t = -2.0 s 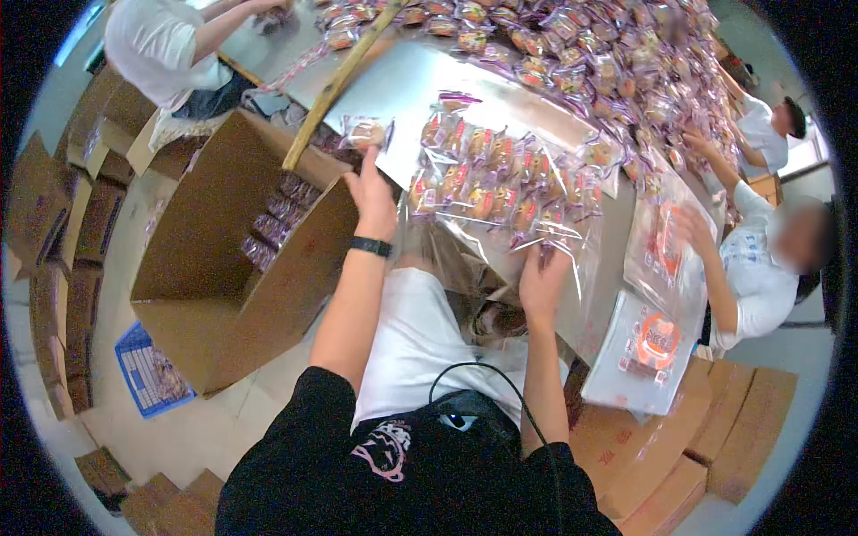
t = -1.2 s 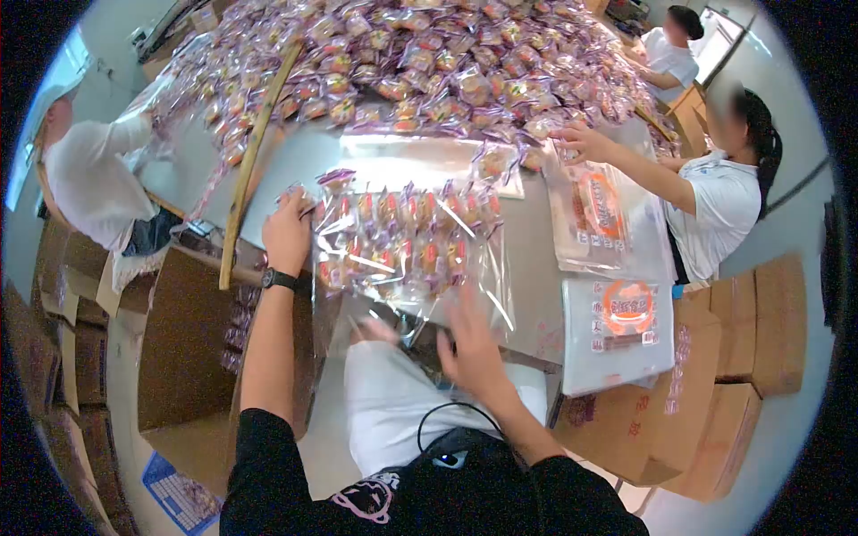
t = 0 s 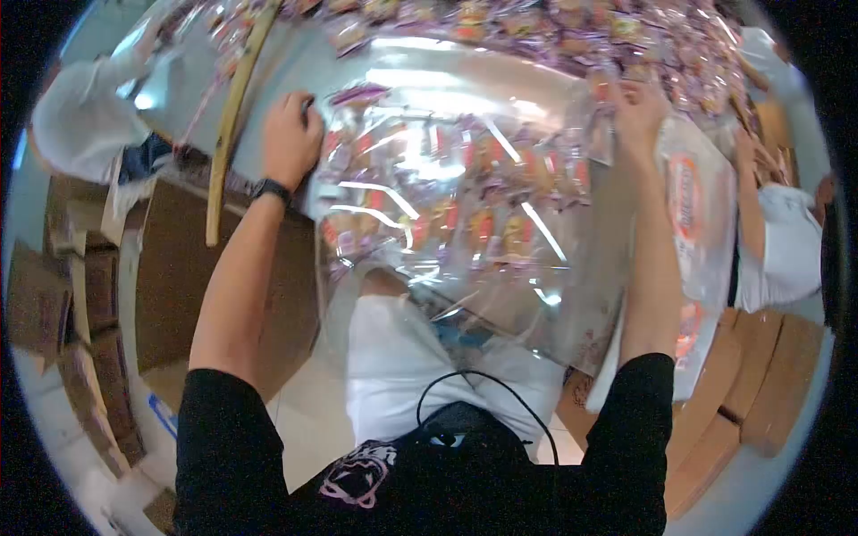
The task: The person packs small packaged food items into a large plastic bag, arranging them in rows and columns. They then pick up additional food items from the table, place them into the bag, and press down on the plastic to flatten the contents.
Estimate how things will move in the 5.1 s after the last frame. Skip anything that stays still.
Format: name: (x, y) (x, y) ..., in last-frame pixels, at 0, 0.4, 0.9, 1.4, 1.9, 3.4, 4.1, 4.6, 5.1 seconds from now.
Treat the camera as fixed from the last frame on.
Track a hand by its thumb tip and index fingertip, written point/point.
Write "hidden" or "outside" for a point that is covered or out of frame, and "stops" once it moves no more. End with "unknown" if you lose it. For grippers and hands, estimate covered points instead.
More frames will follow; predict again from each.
bunch of purple-wrapped cakes: hidden hidden hidden (693, 338) (636, 380) (598, 244) stops
left hand: (313, 109)/(311, 99) (309, 107)/(305, 99) (307, 104)/(305, 98) (295, 108)/(302, 102) (438, 439)/(447, 422) (464, 233)/(432, 187) (500, 237)/(487, 185) (505, 223)/(488, 163) (488, 248)/(486, 204)
right hand: (607, 81)/(622, 85) (566, 65)/(612, 31) (599, 53)/(627, 38) (693, 347)/(703, 322) (629, 407)/(652, 369) (576, 265)/(629, 240) (573, 262)/(627, 237) (573, 263)/(626, 236) (570, 260)/(632, 235)

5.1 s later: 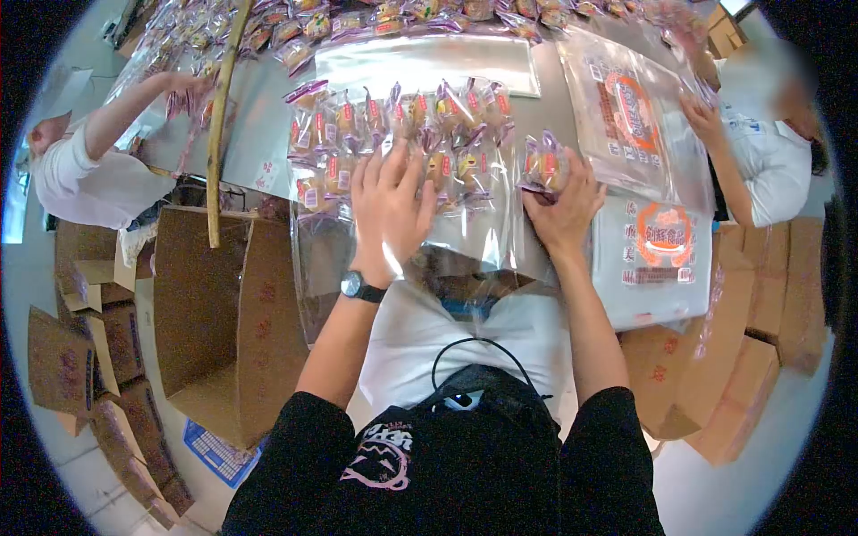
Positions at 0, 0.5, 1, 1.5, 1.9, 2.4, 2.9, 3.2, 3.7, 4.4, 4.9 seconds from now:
bunch of purple-wrapped cakes: (546, 166) (547, 167) (549, 173) (554, 188) stops
wrapped cake with green and yellow label: hidden hidden hidden (438, 177) (438, 177) (436, 170) (427, 156) (443, 159) (436, 169) (426, 137) (425, 125)
left hand: (427, 184)/(415, 149) (434, 165)/(403, 124) (429, 161)/(400, 122) (423, 157)/(401, 123) (422, 169)/(401, 126) (414, 134)/(394, 112) (407, 141)/(391, 105) (416, 145)/(392, 106) (395, 141)/(385, 102) (386, 139)/(385, 131) (394, 132)/(376, 108)
right hand: (521, 192)/(569, 151) (534, 195)/(563, 150) (540, 203)/(572, 161) (421, 309)/(434, 254) (438, 255)/(460, 202) (432, 191)/(461, 151) (430, 164)/(456, 136) (429, 154)/(464, 146) (417, 173)/(445, 153) (408, 126)/(438, 99) (414, 123)/(437, 104)

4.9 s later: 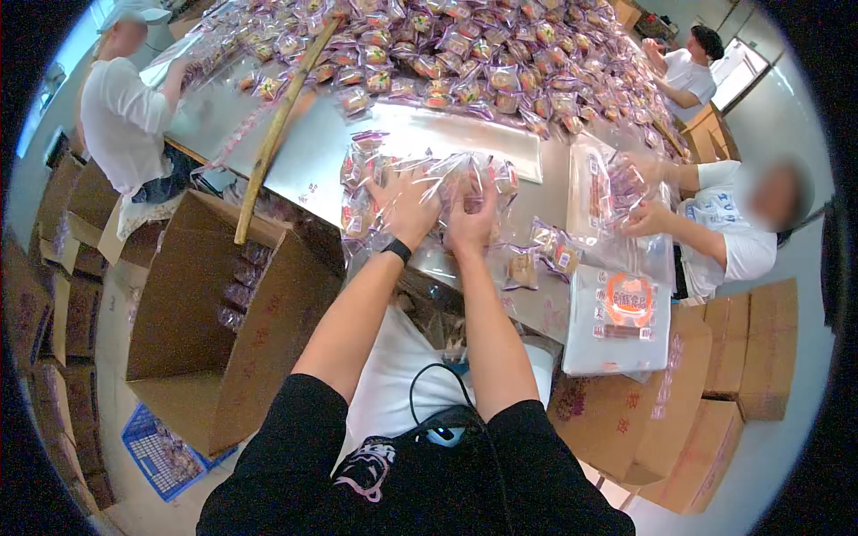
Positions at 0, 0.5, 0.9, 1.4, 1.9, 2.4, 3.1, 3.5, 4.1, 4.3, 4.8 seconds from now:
wrapped cake with red label: hidden hidden hidden hidden hidden hidden (406, 231) (406, 231) (406, 231) (406, 231) (444, 230)
left hand: (436, 189)/(424, 167) (435, 187)/(436, 163) (428, 182)/(433, 164) (437, 189)/(444, 162) (434, 186)/(443, 160) (437, 191)/(437, 166) (419, 193)/(424, 160) (414, 182)/(428, 156) (380, 348)/(377, 325) (353, 363)/(330, 348) (432, 332)/(433, 318)
right hand: (454, 185)/(471, 174) (441, 190)/(451, 167) (440, 184)/(448, 168) (435, 197)/(448, 158) (454, 196)/(468, 179) (456, 191)/(457, 180) (445, 192)/(447, 172) (450, 184)/(449, 161) (400, 255)/(418, 221) (430, 249)/(437, 214) (439, 248)/(452, 214)

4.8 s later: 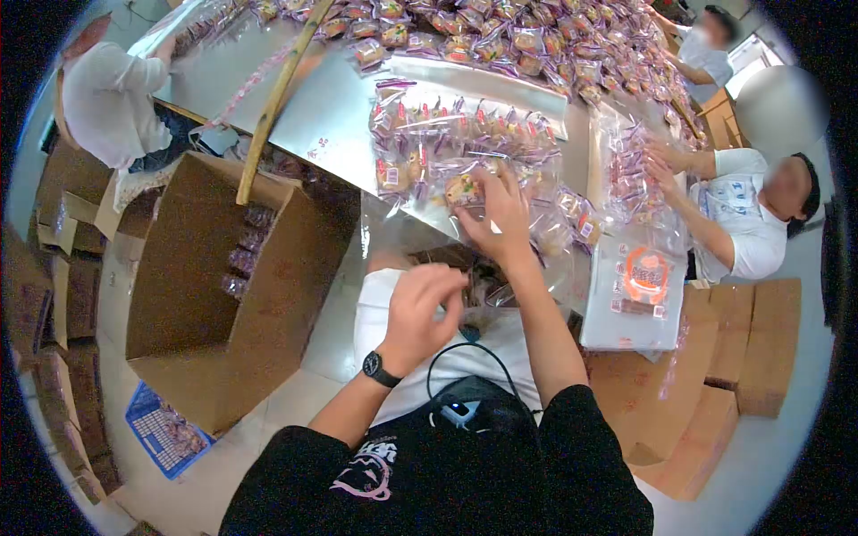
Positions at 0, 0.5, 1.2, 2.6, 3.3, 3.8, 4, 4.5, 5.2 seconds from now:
wrapped cake with red label: (463, 190) (450, 184) (436, 177) (406, 152) (412, 143) (412, 143) (412, 143) (408, 162) (396, 167)
left hand: (459, 298)/(462, 283) (396, 341)/(374, 317) (402, 268)/(377, 251) (402, 265)/(381, 245) (406, 264)/(379, 244) (404, 262)/(383, 242) (404, 263)/(384, 247) stops
right hand: (461, 208)/(477, 172) (437, 206)/(457, 157) (454, 200)/(460, 168) (405, 193)/(396, 162) (443, 192)/(440, 163) (453, 192)/(459, 167) (433, 188)/(439, 161) (416, 200)/(414, 171) (418, 190)/(422, 156)

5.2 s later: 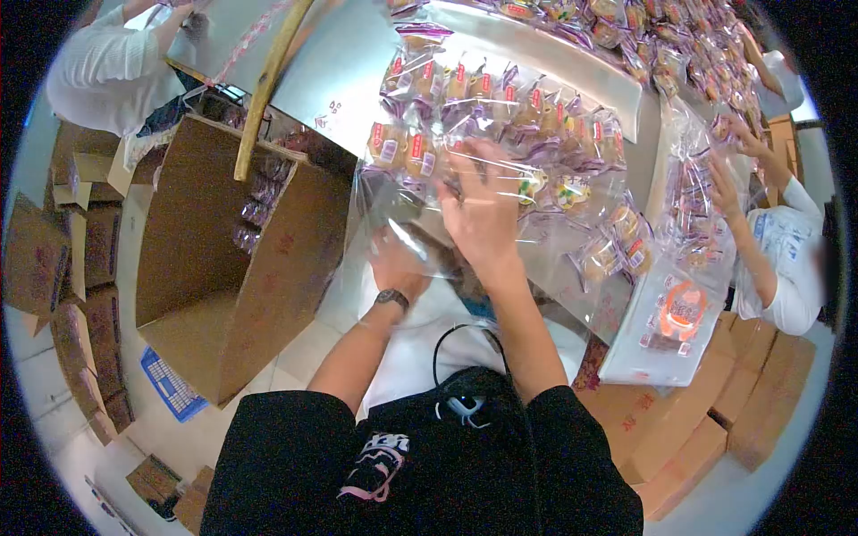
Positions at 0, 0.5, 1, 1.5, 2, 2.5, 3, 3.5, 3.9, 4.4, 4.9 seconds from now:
large clear plastic bag of snacks: (489, 181) (489, 181) (489, 181) (489, 181) (489, 181) (489, 181) (484, 196) (488, 205) (483, 185) (483, 173) (484, 181)
purple-wrapped cake: (422, 36) (422, 36) (422, 36) (408, 31) (520, 3) (532, 364) (514, 358) (512, 277) (513, 214) hidden hidden
left hand: (425, 251)/(402, 230) (427, 248)/(403, 224) (428, 246)/(404, 226) (432, 248)/(409, 224) (428, 248)/(412, 229) (323, 326)/(320, 321) (455, 268)/(465, 248) (447, 258)/(460, 249) (468, 217)/(465, 174) (472, 204)/(474, 157) (481, 206)/(480, 168)
right hand: (445, 187)/(453, 147) (407, 330)/(389, 320) (404, 29)/(409, 6) (398, 48)/(398, 19) (537, 44)/outside (540, 375)/(544, 326) (493, 373)/(522, 308) (490, 288)/(525, 250) (486, 218)/(516, 183) (498, 218)/(516, 184) (548, 210)/(557, 197)

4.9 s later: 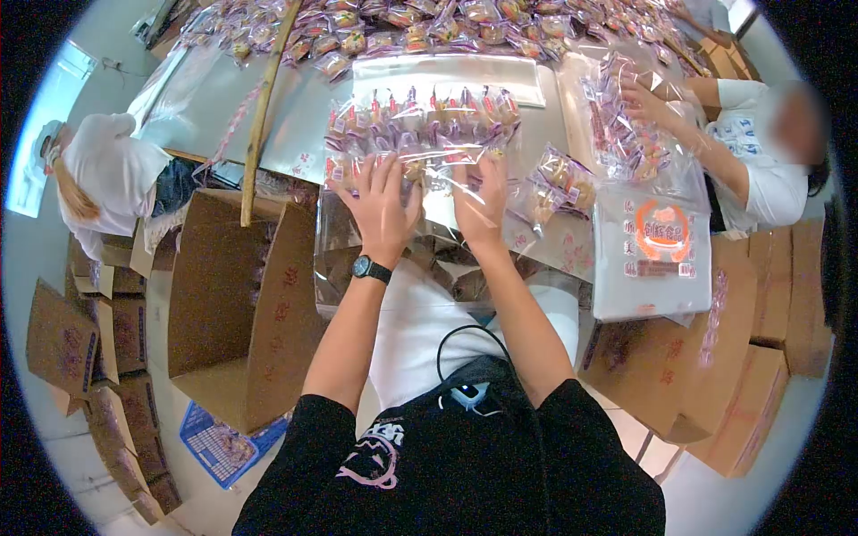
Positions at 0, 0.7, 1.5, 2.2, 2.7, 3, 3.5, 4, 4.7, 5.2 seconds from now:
purple-wrapped cake: hidden hidden hidden (585, 171) (502, 270) (461, 251) (463, 188) (461, 190) hidden hidden
left hand: (415, 189)/(402, 160) (446, 191)/(446, 169) (481, 193)/(481, 157) (475, 191)/(484, 159) (501, 308)/(485, 253) (470, 271)/(444, 225) (484, 199)/(462, 168) (463, 229)/(453, 171) (440, 196)/(448, 177) (458, 201)/(452, 173)
right hand: (453, 166)/(461, 156) (473, 182)/(478, 161) (564, 215)/(579, 185) (569, 181)/(594, 157) (491, 303)/(506, 263) (480, 293)/(490, 251) (505, 219)/(514, 203) (464, 192)/(503, 160) (458, 187)/(487, 160) (476, 187)/(491, 156)

